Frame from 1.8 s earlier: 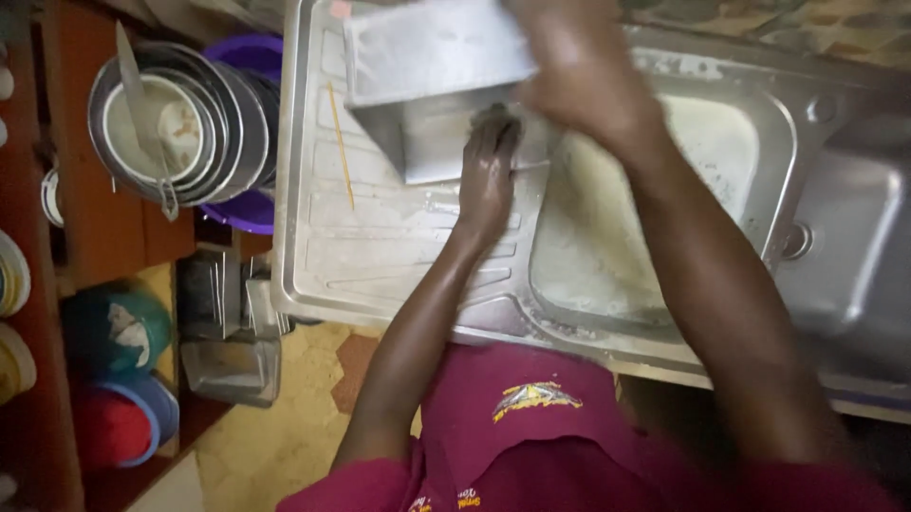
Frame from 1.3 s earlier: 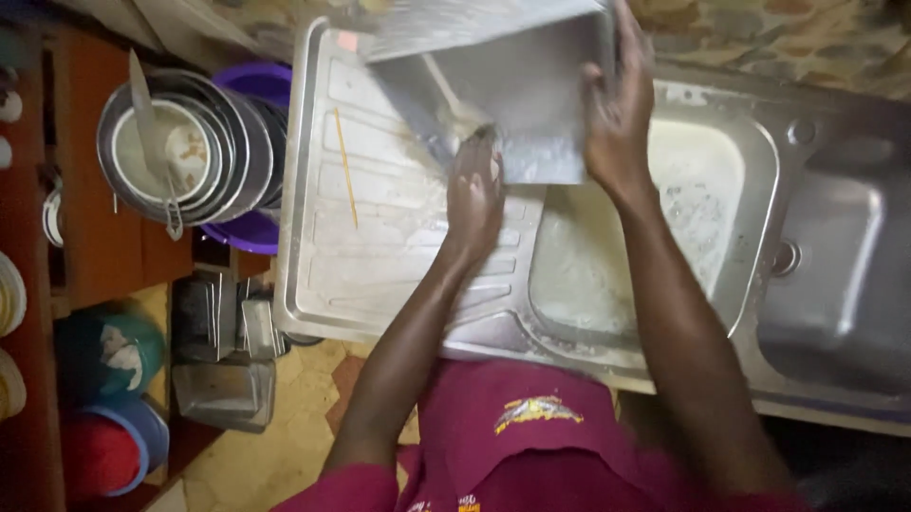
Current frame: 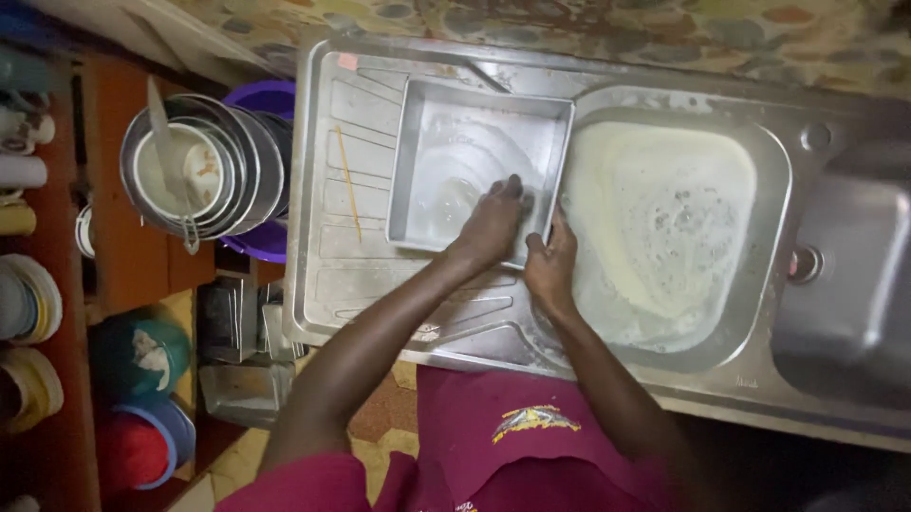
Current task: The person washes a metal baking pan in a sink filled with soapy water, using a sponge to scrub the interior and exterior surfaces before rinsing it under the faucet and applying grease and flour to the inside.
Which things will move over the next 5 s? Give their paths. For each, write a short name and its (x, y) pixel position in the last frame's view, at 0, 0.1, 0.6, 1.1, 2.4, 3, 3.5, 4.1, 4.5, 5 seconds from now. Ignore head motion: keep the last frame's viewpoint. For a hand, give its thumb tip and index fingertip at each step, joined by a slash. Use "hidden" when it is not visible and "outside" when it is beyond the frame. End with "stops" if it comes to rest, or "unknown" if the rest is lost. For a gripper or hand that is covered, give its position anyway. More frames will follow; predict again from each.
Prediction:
square metal baking pan: (480, 171) (473, 176) (473, 177) (477, 206) (485, 207) (471, 200) (514, 213) (510, 210) (489, 220) (471, 222)
soapy whitish scrubbing pad: (515, 196) (476, 170) (468, 142) (514, 180) (502, 150) (517, 140) (476, 168) (554, 187) (538, 269) (443, 258)
left hand: (508, 184)/(513, 183) (487, 201)/(496, 187) (477, 165)/(486, 148) (525, 185)/(525, 178) (509, 167)/(513, 163) (527, 159)/(540, 147) (475, 174)/(484, 153) (569, 201)/(566, 200) (541, 278)/(544, 280) (442, 265)/(456, 242)
right hand: (527, 235)/(537, 195) (527, 237)/(540, 191) (530, 239)/(539, 187) (560, 217)/(550, 182) (558, 235)/(566, 191) (550, 226)/(553, 182) (561, 161)/(594, 112) (570, 233)/(584, 198) (560, 222)/(569, 191) (500, 306)/(507, 294)

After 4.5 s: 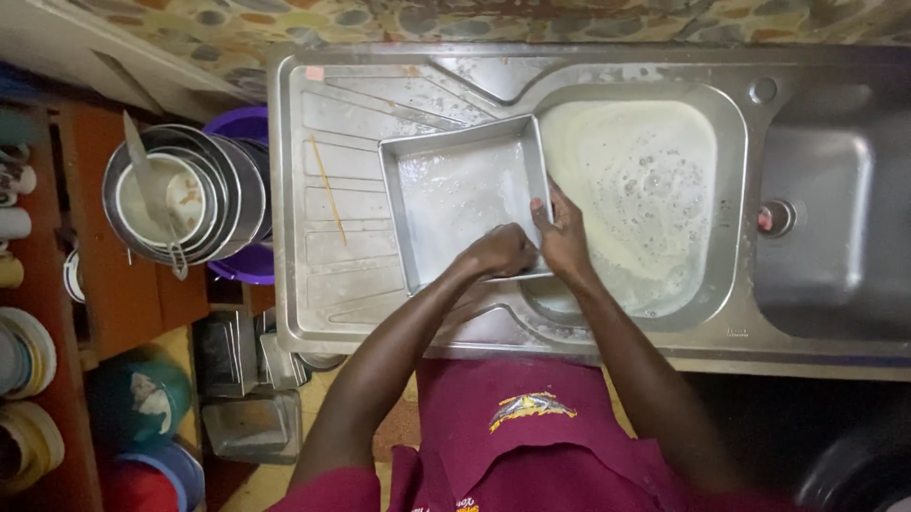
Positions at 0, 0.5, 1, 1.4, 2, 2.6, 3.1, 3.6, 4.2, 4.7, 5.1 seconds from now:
square metal baking pan: (467, 203) (449, 205) (399, 190) (410, 204) (387, 193) (410, 205) (399, 195) (400, 186) (404, 137) (415, 183) (415, 187)
soapy whitish scrubbing pad: (522, 252) (426, 242) (437, 232) (331, 100) (399, 245) (328, 98) (371, 153) (379, 172) (411, 265) (412, 189) (354, 130)
left hand: (526, 259)/(530, 261) (426, 249)/(437, 225) (471, 251)/(457, 200) (363, 74)/(363, 70) (449, 243)/(425, 197) (376, 103)/(330, 54) (414, 173)/(387, 126) (425, 197)/(403, 153) (415, 280)/(393, 250) (435, 213)/(437, 172) (359, 149)/(372, 115)
right hand: (534, 196)/(539, 167) (487, 284)/(493, 273) (469, 200)/(462, 237) (487, 206)/(471, 243) (465, 214)/(463, 254) (468, 221)/(467, 249) (472, 220)/(471, 256) (461, 232)/(442, 203) (444, 179)/(442, 205) (459, 243)/(462, 276) (456, 239)/(468, 272)

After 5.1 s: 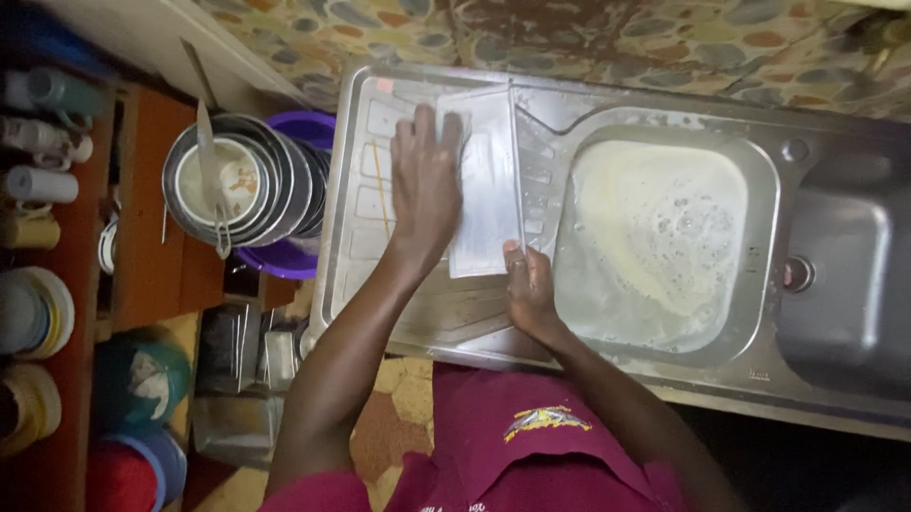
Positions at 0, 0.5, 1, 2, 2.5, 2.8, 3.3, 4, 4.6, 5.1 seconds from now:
square metal baking pan: (480, 192) (484, 186) (478, 200) (461, 201) (467, 223) (463, 225) (460, 218) (463, 225) (458, 213) (458, 204)
soapy whitish scrubbing pad: (438, 132) (485, 206) (482, 92) (461, 265) (459, 85) (465, 175) (462, 254) (444, 136) (441, 273) (450, 172)
left hand: (440, 150)/(457, 121) (504, 222)/(513, 184) (481, 138)/(490, 76) (475, 276)/(466, 233) (468, 97)/(464, 76) (500, 182)/(499, 167) (477, 257)/(473, 239) (468, 148)/(463, 120) (455, 288)/(439, 254) (477, 196)/(478, 160)
right hand: (511, 244)/(517, 277) (526, 252)/(521, 284) (517, 247)/(517, 272) (486, 261)/(477, 265) (495, 277)/(506, 308) (502, 273)/(499, 309) (497, 275)/(496, 309) (492, 277)/(503, 308) (481, 189)/(467, 195) (498, 251)/(485, 288)

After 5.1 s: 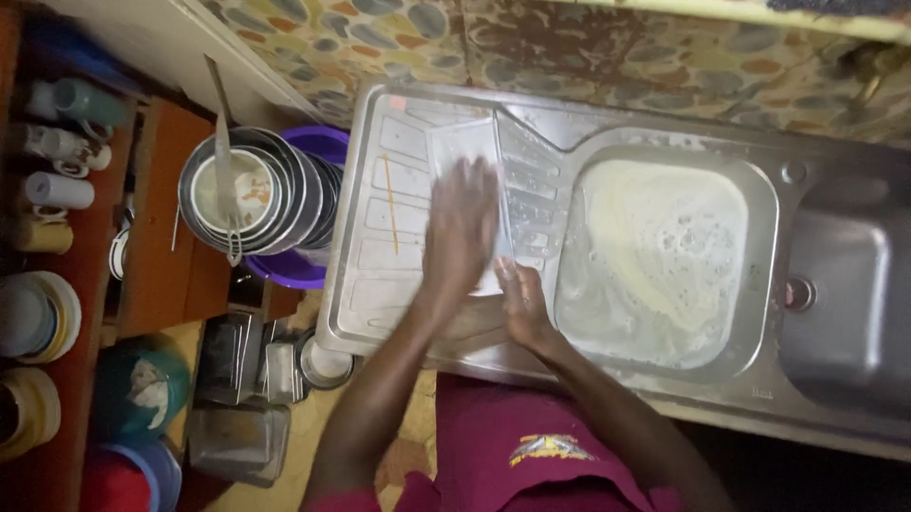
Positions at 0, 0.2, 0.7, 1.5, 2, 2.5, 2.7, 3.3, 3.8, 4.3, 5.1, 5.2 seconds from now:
square metal baking pan: (473, 213) (471, 214) (469, 212) (475, 207) (474, 212) (473, 212) (453, 196) (468, 228) (468, 244) (465, 230) stops
soapy whitish scrubbing pad: (467, 182) (459, 139) (450, 155) (486, 241) (465, 124) (484, 286) (409, 275) (473, 246) (453, 161) (467, 202) (472, 244) (459, 199)
left hand: (492, 205)/(495, 171) (469, 157)/(471, 136) (477, 169)/(479, 150) (504, 251)/(515, 232) (467, 141)/(465, 107) (462, 293)/(471, 268) (380, 284)/(397, 274) (478, 264)/(472, 242) (497, 175)/(481, 137) (487, 224)/(488, 189) (495, 258)/(498, 232) (483, 209)/(486, 196)
right hand: (511, 260)/(496, 296) (505, 257)/(502, 296) (504, 257)/(505, 295) (524, 257)/(505, 251) (514, 255)/(513, 284) (499, 188)/(487, 180) (489, 214)/(493, 242) (513, 277)/(510, 303) (507, 276)/(512, 310) stops

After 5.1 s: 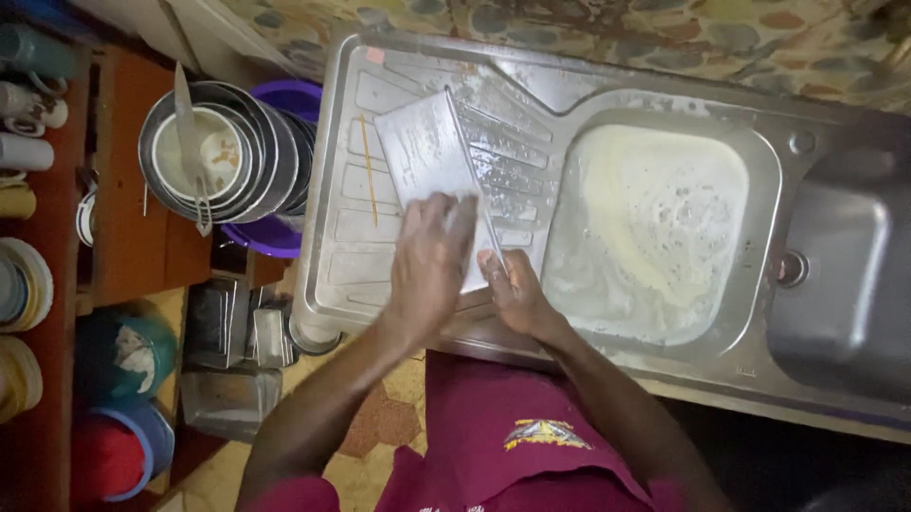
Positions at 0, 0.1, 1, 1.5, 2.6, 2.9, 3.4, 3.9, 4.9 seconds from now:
square metal baking pan: (438, 196) (440, 196) (436, 225) (442, 212) (445, 226) (410, 192) (468, 199) (538, 178) (494, 214)
soapy whitish scrubbing pad: (447, 218) (432, 167) (437, 286) (457, 260) (418, 295) (382, 253) (442, 95) (495, 232) (412, 142)
left hand: (472, 233)/(476, 204) (459, 179)/(462, 164) (449, 288)/(437, 265) (481, 270)/(484, 246) (427, 302)/(418, 277) (397, 262)/(373, 224) (479, 85)/(458, 78) (507, 219)/(483, 168) (398, 154)/(413, 126)
right hand: (487, 241)/(492, 283) (486, 245)/(493, 285) (431, 194)/(433, 184) (487, 266)/(480, 290) (447, 198)/(441, 179) (450, 242)/(461, 274) (518, 240)/(498, 252) (623, 223)/(604, 215) (523, 256)/(530, 241)

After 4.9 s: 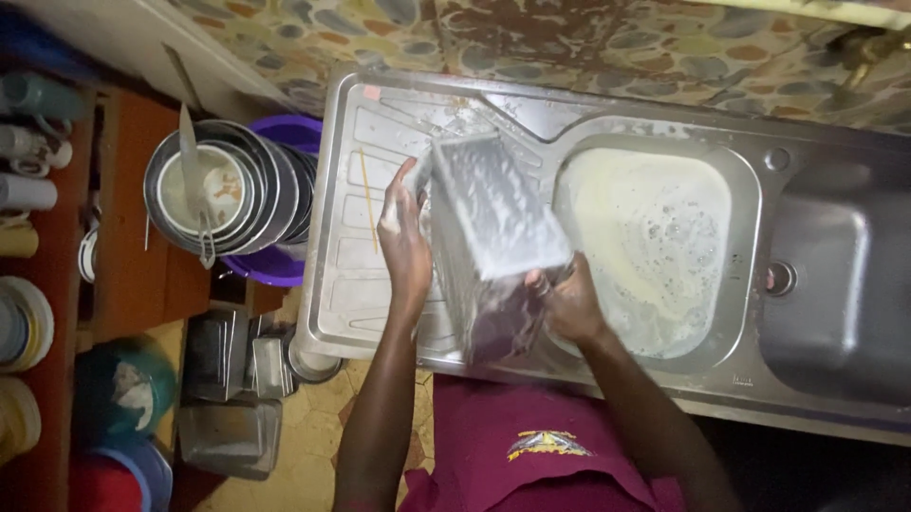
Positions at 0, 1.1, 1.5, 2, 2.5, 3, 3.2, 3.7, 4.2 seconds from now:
square metal baking pan: (495, 242) (497, 247) (499, 247) (503, 240) (508, 235) (457, 224) (473, 237) (525, 214) (535, 196)
soapy whitish scrubbing pad: (417, 178) (472, 188) (459, 260) (469, 139) (511, 302) (467, 283) (467, 219) (454, 140) (506, 251)
left hand: (404, 190)/(417, 163) (502, 212)/(515, 178) (479, 266)/(488, 250) (514, 151)/(486, 104) (555, 336)/(536, 281) (499, 310)/(484, 263) (503, 236)/(488, 187) (472, 129)/(460, 142) (520, 276)/(500, 239)
right hand: (525, 280)/(530, 265) (534, 308)/(524, 329) (553, 296)/(542, 326) (559, 304)/(557, 323) (561, 217)/(533, 228) (499, 271)/(494, 292) (521, 280)/(514, 305) (600, 247)/(586, 253) (618, 235)/(603, 234)

